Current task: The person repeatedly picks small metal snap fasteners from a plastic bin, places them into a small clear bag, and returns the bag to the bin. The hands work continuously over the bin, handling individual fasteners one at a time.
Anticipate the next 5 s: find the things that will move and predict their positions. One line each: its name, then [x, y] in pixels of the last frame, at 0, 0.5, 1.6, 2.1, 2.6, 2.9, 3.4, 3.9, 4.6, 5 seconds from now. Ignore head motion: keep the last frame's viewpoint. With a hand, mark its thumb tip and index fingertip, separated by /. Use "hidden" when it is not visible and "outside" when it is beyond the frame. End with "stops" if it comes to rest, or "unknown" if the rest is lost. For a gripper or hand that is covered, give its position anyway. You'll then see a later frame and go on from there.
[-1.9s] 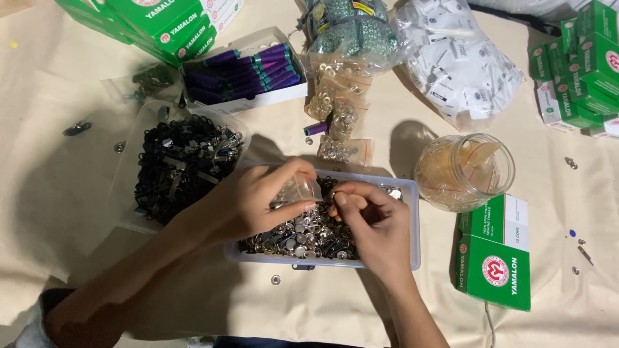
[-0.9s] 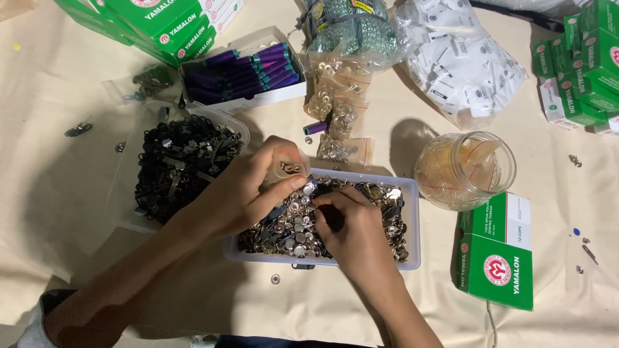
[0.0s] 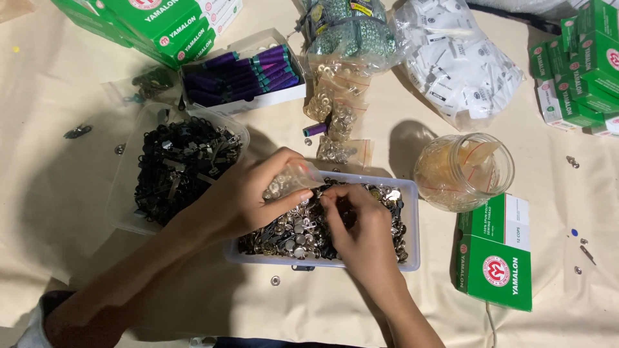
small clear zip bag: [292, 180] [297, 197] [281, 177] [279, 186] [280, 187] [280, 187] [283, 187] [292, 195] [294, 198] [289, 176]
left hand: [309, 193]/[305, 181] [311, 215]/[315, 183] [305, 184]/[296, 180] [306, 184]/[300, 190] [305, 187]/[292, 192] [305, 188]/[292, 192] [304, 191]/[306, 183] [309, 198]/[315, 188] [312, 214]/[315, 188] [289, 167]/[306, 165]
right hand: [327, 199]/[325, 200] [329, 203]/[324, 196] [316, 213]/[312, 205] [304, 216]/[299, 206] [299, 222]/[291, 205] [292, 223]/[294, 210] [299, 216]/[294, 211] [338, 194]/[334, 188] [328, 205]/[317, 189] [309, 224]/[302, 213]

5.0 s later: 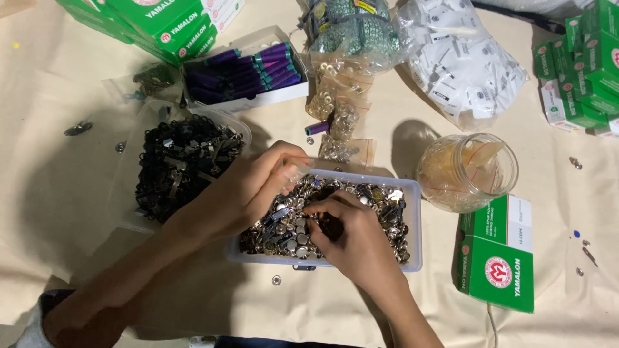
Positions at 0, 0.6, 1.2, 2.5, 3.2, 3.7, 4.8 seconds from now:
small clear zip bag: [291, 175] [290, 183] [300, 197] [296, 175] [294, 182] [296, 190] [301, 195]
left hand: [291, 166]/[308, 164] [307, 191]/[312, 171] [311, 211]/[317, 186] [293, 171]/[310, 167] [301, 182]/[303, 188] [305, 192]/[296, 200] [304, 193]/[311, 194]
right hand: [311, 223]/[303, 213] [312, 220]/[309, 222] [336, 197]/[331, 198] [331, 203]/[328, 192] [323, 209]/[325, 206] [318, 208]/[319, 198] [313, 208]/[311, 200]

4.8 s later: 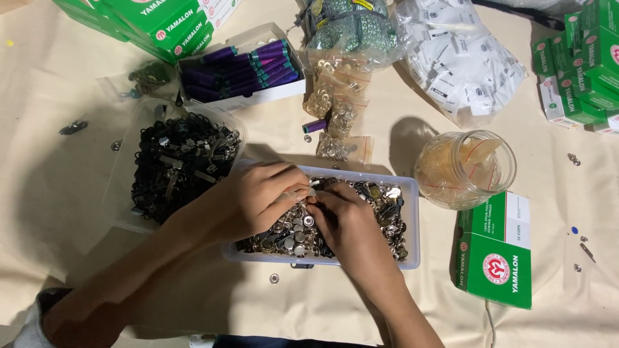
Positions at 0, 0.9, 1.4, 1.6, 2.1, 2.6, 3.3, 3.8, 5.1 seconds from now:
small clear zip bag: [297, 193] [292, 192] [293, 197] [296, 201] [297, 202] [292, 183] [294, 187] [291, 181] [285, 179]
left hand: [300, 192]/[307, 193] [303, 195]/[311, 192] [307, 202]/[310, 195] [308, 208]/[311, 192] [308, 210]/[312, 188] [307, 192]/[308, 178] [297, 186]/[309, 181] [293, 180]/[289, 189] [295, 177]/[300, 180]
right hand: [310, 207]/[308, 199] [317, 205]/[319, 193] [322, 206]/[326, 181] [327, 203]/[328, 186] [319, 205]/[319, 190] [336, 198]/[331, 189] [320, 200]/[313, 194] [316, 203]/[311, 192] [305, 232]/[307, 206]

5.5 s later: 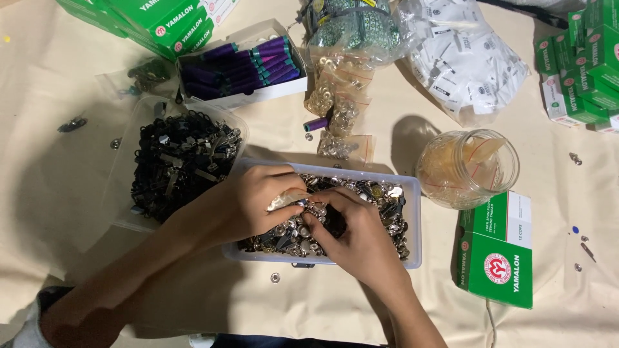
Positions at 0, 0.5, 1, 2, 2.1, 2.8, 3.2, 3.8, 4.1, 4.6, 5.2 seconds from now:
small clear zip bag: [286, 199] [284, 202] [289, 194] [292, 178] [292, 179] [293, 195] [298, 189] [290, 175] [300, 170] [293, 179] [305, 187]
left hand: [301, 208]/[298, 202] [297, 202]/[291, 206] [310, 201]/[303, 197] [301, 180]/[306, 178] [303, 185]/[302, 180] [310, 209]/[297, 194] [311, 196]/[315, 188] [303, 184]/[289, 181] [300, 173]/[313, 167] [315, 190]/[306, 167] [314, 197]/[312, 175]
right hand: [306, 217]/[307, 197] [310, 214]/[308, 201] [320, 201]/[316, 198] [314, 212]/[307, 197] [312, 209]/[307, 201] [323, 204]/[320, 202] [345, 193]/[334, 187] [334, 205]/[327, 199] [328, 209]/[324, 201] [326, 215]/[322, 204] [328, 207]/[328, 198]

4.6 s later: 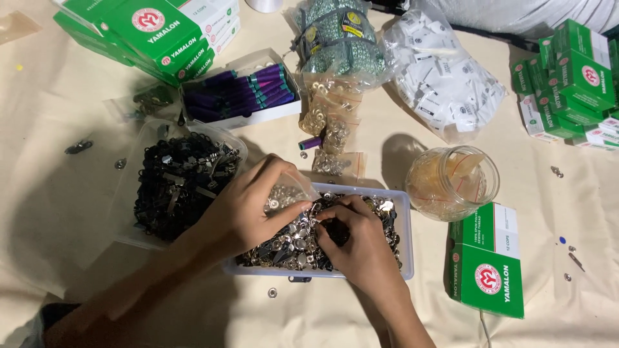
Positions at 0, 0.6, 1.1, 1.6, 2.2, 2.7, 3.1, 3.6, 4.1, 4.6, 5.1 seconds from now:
small clear zip bag: [288, 194] [300, 201] [302, 213] [290, 181] [291, 189] [290, 193] [288, 190] [287, 190] [296, 201] [299, 205] [282, 187]
left hand: [309, 203]/[300, 183] [308, 211]/[307, 190] [318, 227]/[315, 202] [300, 195]/[296, 174] [306, 200]/[306, 193] [304, 207]/[306, 195] [304, 199]/[304, 191] [304, 202]/[303, 191] [310, 217]/[311, 190] [310, 217]/[310, 198] [296, 191]/[289, 194]
right hand: [320, 228]/[316, 218] [322, 220]/[322, 212] [327, 217]/[325, 211] [314, 232]/[310, 224] [295, 246]/[294, 225] [317, 225]/[309, 209] [296, 238]/[293, 229] [301, 231]/[297, 225] [330, 211]/[326, 204] [333, 215]/[325, 201] [302, 235]/[301, 226]

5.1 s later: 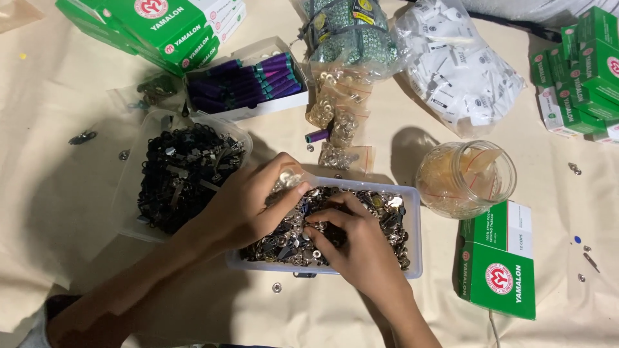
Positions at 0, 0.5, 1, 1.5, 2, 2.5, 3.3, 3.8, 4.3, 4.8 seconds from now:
small clear zip bag: [289, 182] [303, 204] [292, 175] [292, 178] [295, 178] [295, 181] [309, 210] [308, 209] [284, 172] [289, 177]
left hand: [304, 187]/[296, 189] [319, 217]/[311, 197] [308, 184]/[307, 179] [309, 190]/[300, 183] [307, 188]/[303, 174] [308, 190]/[303, 176] [322, 224]/[324, 199] [320, 221]/[321, 194] [304, 181]/[303, 165] [298, 179]/[310, 172]
right hand: [309, 231]/[308, 222] [337, 211]/[336, 203] [310, 236]/[309, 222] [301, 238]/[300, 231] [299, 239]/[287, 225] [309, 216]/[306, 214] [334, 209]/[334, 202] [337, 209]/[332, 199] [337, 212]/[324, 201] [321, 220]/[313, 210]

